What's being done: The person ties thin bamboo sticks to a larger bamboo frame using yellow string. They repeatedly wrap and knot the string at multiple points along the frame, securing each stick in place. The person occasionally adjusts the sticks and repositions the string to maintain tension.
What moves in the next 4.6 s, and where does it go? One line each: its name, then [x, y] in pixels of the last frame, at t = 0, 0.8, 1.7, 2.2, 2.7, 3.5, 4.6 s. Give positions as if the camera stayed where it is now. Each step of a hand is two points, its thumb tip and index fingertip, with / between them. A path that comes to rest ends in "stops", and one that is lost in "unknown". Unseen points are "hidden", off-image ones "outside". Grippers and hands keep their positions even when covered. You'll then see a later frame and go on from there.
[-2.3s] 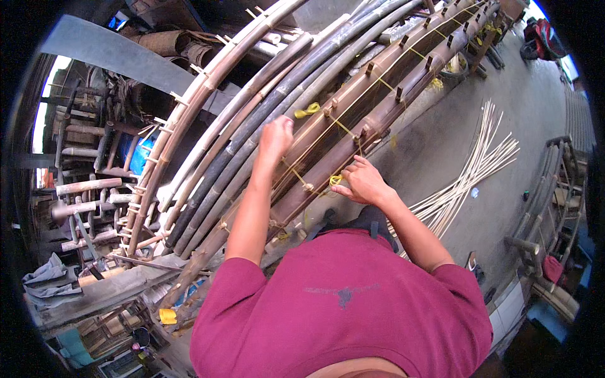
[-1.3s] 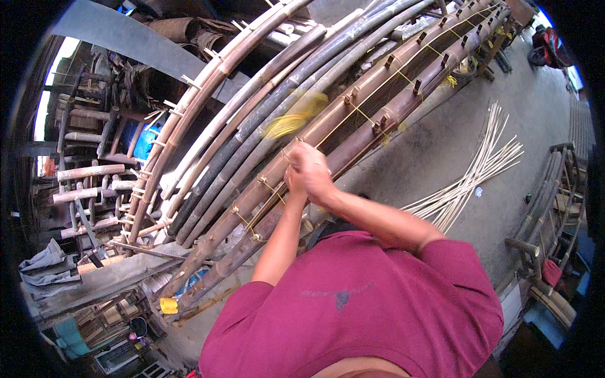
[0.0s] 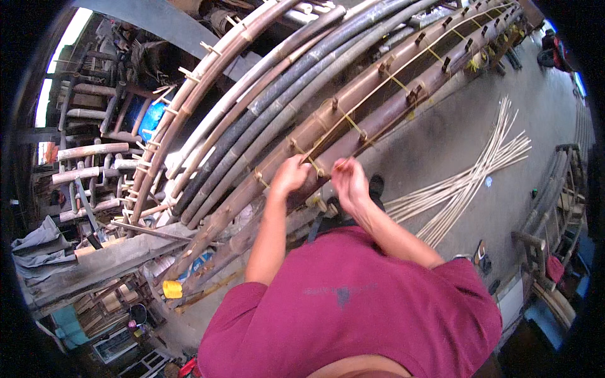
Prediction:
yellow string bundle: hidden [263, 161] [259, 201] [257, 226] [241, 134] hidden hidden
yellow string bundle: hidden hidden hidden [278, 230] [302, 216] hidden hidden
left hand: [308, 164]/[305, 162] [306, 153]/[309, 154] [282, 193]/[279, 189] [277, 192]/[279, 187] [257, 141]/[256, 143] [432, 86]/[426, 76] [478, 182]/[479, 186]
right hand: [349, 161]/[343, 163] [321, 209]/[335, 209] [283, 187]/[279, 195] [253, 215]/[268, 216] [298, 230]/[314, 231] [429, 166]/[424, 169] [469, 193]/[468, 196]

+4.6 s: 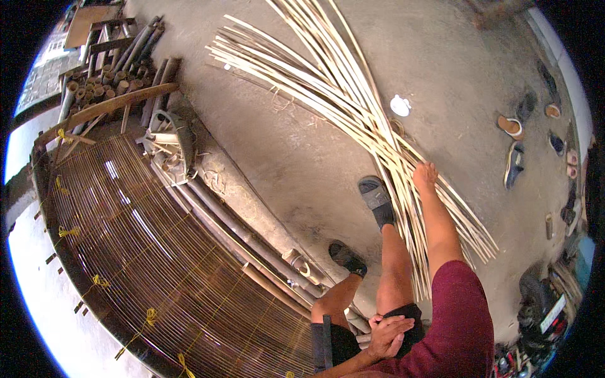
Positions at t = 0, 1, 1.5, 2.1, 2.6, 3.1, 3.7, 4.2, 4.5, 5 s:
thin bamboo stick: [402, 144] hidden outside [102, 364] [52, 279] [52, 249] [57, 271] [60, 287] [55, 273] [48, 250]
yellow string bundle: hidden hidden hidden hidden hidden hidden [70, 272] [47, 235] [36, 180] hidden
yellow string bundle: hidden hidden hidden hidden hidden hidden hidden [51, 248] [69, 227] hidden
yellow string bundle: hidden hidden hidden hidden [61, 138] [61, 138] [61, 138] [61, 138] [61, 138] [75, 258]
left hand: [401, 330]/[411, 321] outside outside outside/[134, 376] [57, 248]/[60, 248] [58, 224]/[61, 224] [53, 219]/[60, 218] [46, 232]/[49, 227] [69, 233]/[73, 236] [50, 185]/[55, 184]

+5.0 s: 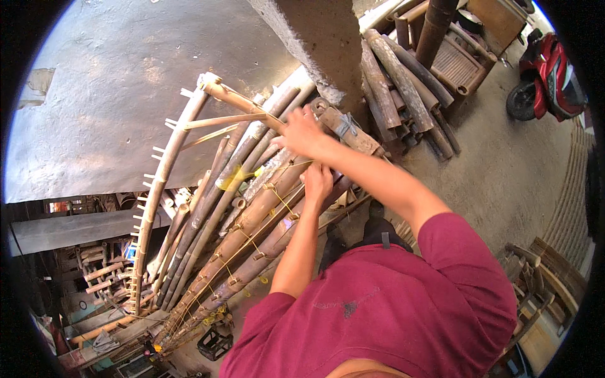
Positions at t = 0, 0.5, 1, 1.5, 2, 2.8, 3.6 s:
thin bamboo stick: [262, 233] [262, 233] [239, 256] [224, 272] [223, 269] [210, 283] [270, 207]
yellow string bundle: [236, 177] [334, 212] [393, 157] [393, 157] [393, 157] hidden hidden
yellow string bundle: hidden hidden hidden [203, 259] [205, 264] [206, 271] [290, 265]
left hand: [325, 162]/[324, 163] [305, 135]/[312, 136] [237, 171]/[235, 167] [259, 232]/[257, 224] [250, 235]/[255, 232] [237, 264]/[233, 254] [202, 230]/[207, 228]
right hand: [275, 140]/[286, 131] [343, 208]/[354, 209] [323, 232]/[317, 234] [210, 257]/[222, 250] [268, 278]/[281, 278] [214, 277]/[214, 277] [286, 266]/[278, 266]

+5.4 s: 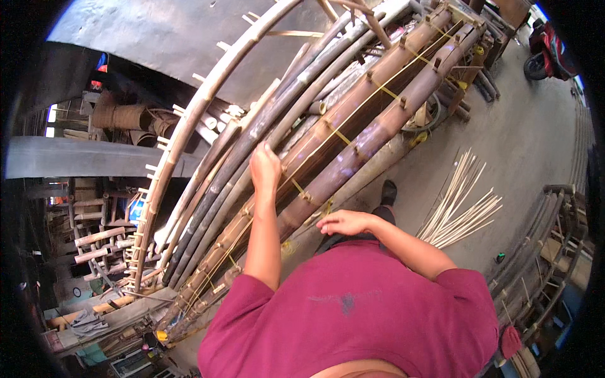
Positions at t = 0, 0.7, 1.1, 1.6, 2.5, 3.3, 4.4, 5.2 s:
thin bamboo stick: [317, 149] [308, 159] [304, 161] [304, 161] [268, 204] [264, 208] [261, 209] [264, 217]
yellow string bundle: hidden [237, 216] [358, 179] [291, 247] hidden hidden hidden hidden
yellow string bundle: hidden [292, 213] [272, 124] hidden hidden hidden hidden hidden
yellow string bundle: hidden hidden hidden [356, 221] [202, 317] [222, 238] hidden hidden
yellow string bundle: hidden hidden hidden hidden hidden hidden [214, 225] [250, 295]
left hand: [273, 145]/[271, 144] [283, 181]/[282, 178] [266, 145]/[271, 143] [245, 211]/[244, 205] [260, 219]/[258, 217] [230, 190]/[234, 187] [236, 247]/[234, 243] [205, 220]/[210, 217]
right hand: [326, 223]/[320, 221] [271, 200]/[284, 204] [356, 186]/[347, 195] [361, 225]/[354, 228] [195, 291]/[200, 281] [278, 269]/[287, 267] [204, 260]/[209, 262] [248, 291]/[256, 287]

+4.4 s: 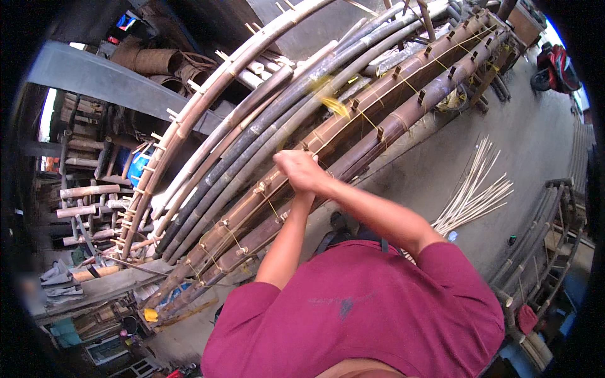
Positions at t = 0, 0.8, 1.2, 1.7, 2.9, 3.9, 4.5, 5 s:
thin bamboo stick: [336, 135] [325, 153] [325, 153] [327, 151] [289, 183] [280, 192] [280, 192] [272, 198]
yellow string bundle: hidden hidden hidden [236, 218] [296, 239] [193, 209] hidden hidden
yellow string bundle: [331, 102] [328, 220] hidden hidden hidden hidden hidden hidden
left hand: [317, 157]/[312, 155] [294, 112]/[298, 114] [263, 174]/[261, 170] [279, 188]/[274, 179] [242, 228]/[242, 224] [217, 184]/[223, 185] [189, 214]/[193, 216] [223, 245]/[223, 239]
right hand: [292, 151]/[293, 160] [329, 212]/[338, 210] [299, 228]/[293, 228] [243, 182]/[260, 172] [264, 244]/[257, 248] [246, 276]/[260, 274] [238, 278]/[237, 277] [159, 250]/[166, 250]

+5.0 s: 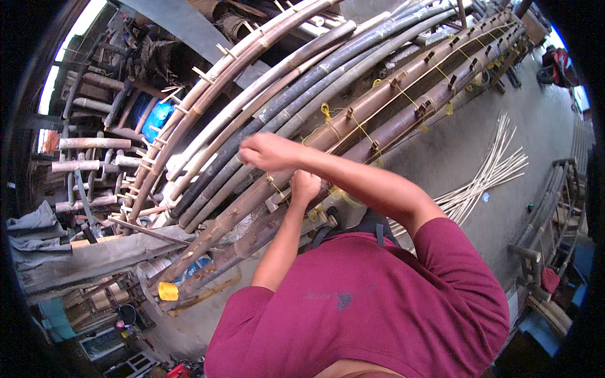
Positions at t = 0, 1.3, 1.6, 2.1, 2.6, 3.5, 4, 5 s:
thin bamboo stick: [378, 112] [382, 107] [382, 107] [355, 133] [354, 133] hidden hidden hidden
yellow string bundle: hidden hidden hidden [183, 205] [316, 218] hidden hidden hidden
yellow string bundle: hidden [291, 98] [307, 116] hidden hidden hidden hidden hidden
yellow string bundle: [326, 112] [372, 182] hidden hidden hidden hidden hidden hidden
left hand: [319, 165]/[314, 161] [291, 120]/[290, 118] [266, 163]/[262, 161] [289, 193]/[289, 189] [278, 182]/[284, 182] [236, 248]/[235, 240] [235, 252]/[231, 240] [297, 196]/[284, 180]
right hand: [245, 154]/[250, 158] [355, 196]/[359, 205] [330, 204]/[319, 219] [239, 177]/[249, 172] [297, 244]/[310, 243] [281, 241]/[285, 229] [211, 244]/[228, 266] [291, 241]/[264, 231]

